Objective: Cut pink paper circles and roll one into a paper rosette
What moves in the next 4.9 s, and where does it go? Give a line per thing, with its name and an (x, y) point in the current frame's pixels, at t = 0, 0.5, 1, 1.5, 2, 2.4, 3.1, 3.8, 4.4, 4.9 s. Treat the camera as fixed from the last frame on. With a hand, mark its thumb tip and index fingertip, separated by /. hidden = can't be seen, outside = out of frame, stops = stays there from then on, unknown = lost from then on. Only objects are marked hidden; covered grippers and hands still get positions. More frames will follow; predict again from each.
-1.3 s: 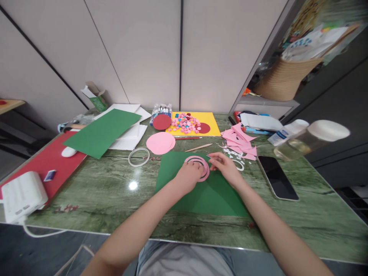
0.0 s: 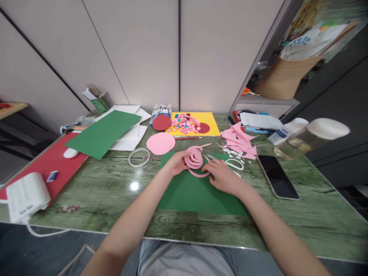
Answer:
pink spiral-cut paper circle: (194, 159) (193, 158) (195, 159) (200, 168) (204, 173) (203, 164) (205, 170) (200, 173) stops
white tape roll: (139, 158) (139, 158) (139, 158) (139, 158) (139, 158) (139, 158) (139, 158) (137, 158) (149, 152) (175, 145)
left hand: (192, 156)/(198, 152) (189, 151)/(192, 152) (189, 151)/(193, 152) (200, 157)/(205, 160) (210, 174)/(213, 168) (201, 163)/(206, 157) (198, 169)/(199, 165) (162, 156)/(162, 150) (149, 161)/(155, 157) (180, 159)/(182, 157)
right hand: (213, 176)/(204, 173) (212, 182)/(205, 182) (213, 186)/(210, 188) (206, 170)/(210, 173) (208, 167)/(206, 162) (213, 159)/(209, 155) (210, 165)/(207, 156) (209, 174)/(198, 174) unknown

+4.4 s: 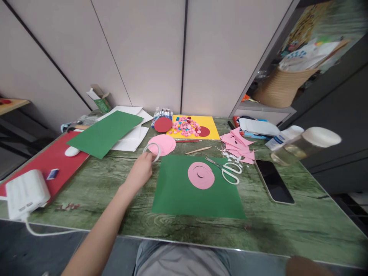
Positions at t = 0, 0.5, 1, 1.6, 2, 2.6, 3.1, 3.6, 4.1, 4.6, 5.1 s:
pink spiral-cut paper circle: (201, 175) (201, 175) (193, 171) stops
white tape roll: (151, 153) (177, 148) (177, 149) (182, 160) (184, 162) (183, 163) (182, 165) (182, 165) (183, 167) (172, 155) (152, 153)
small white tape piece: hidden hidden hidden hidden hidden hidden hidden hidden hidden (210, 154) (193, 156)
left hand: (150, 162)/(156, 158) (181, 161)/(183, 159) (180, 160)/(182, 158) (188, 170)/(190, 167) (189, 175)/(195, 164) (188, 172)/(194, 165) (187, 175)/(192, 166) (187, 172)/(192, 167) (188, 174)/(193, 168) (176, 162)/(180, 156) (184, 161)/(187, 161)

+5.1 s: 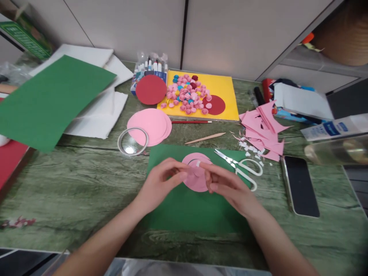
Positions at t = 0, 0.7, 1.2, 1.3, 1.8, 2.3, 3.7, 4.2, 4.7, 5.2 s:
small white tape piece: (198, 163) (187, 172) (197, 184) (198, 185) (204, 171) (202, 170) hidden (198, 173) hidden hidden
left hand: (183, 172)/(187, 168) (186, 174)/(185, 180) (196, 186)/(196, 189) (196, 185)/(197, 186) (190, 190)/(198, 177) (190, 191)/(197, 176) (189, 190)/(198, 176) (190, 191)/(198, 177) stops
right hand: (212, 184)/(202, 165) (203, 188)/(189, 173) (200, 184)/(201, 185) (205, 184)/(206, 186) (213, 169)/(206, 172) (207, 170)/(205, 173) (210, 176)/(207, 177) (203, 169)/(202, 174) (201, 169)/(204, 175) (203, 171)/(203, 172)

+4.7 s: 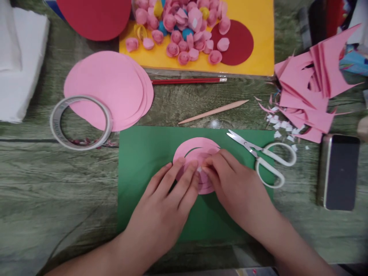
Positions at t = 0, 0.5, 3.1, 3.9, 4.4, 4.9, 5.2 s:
pink spiral-cut paper circle: (198, 163) (198, 163) (198, 163) (197, 166) (205, 179) (209, 188) (204, 182)
left hand: (188, 199)/(200, 177) (190, 201)/(202, 176) (206, 248)/(225, 221) (185, 151)/(184, 145) (210, 187)/(207, 172) (229, 190)/(222, 178) (212, 169)/(206, 169)

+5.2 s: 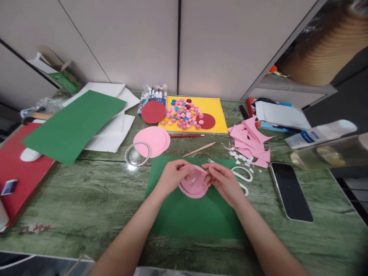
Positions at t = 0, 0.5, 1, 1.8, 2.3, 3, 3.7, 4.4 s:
left hand: (194, 167)/(193, 172) (201, 174)/(200, 175) (199, 171)/(200, 174) stops
right hand: (210, 167)/(204, 168) (204, 174)/(203, 178) (205, 174)/(204, 174) (204, 176)/(204, 174) (205, 172)/(202, 173) stops

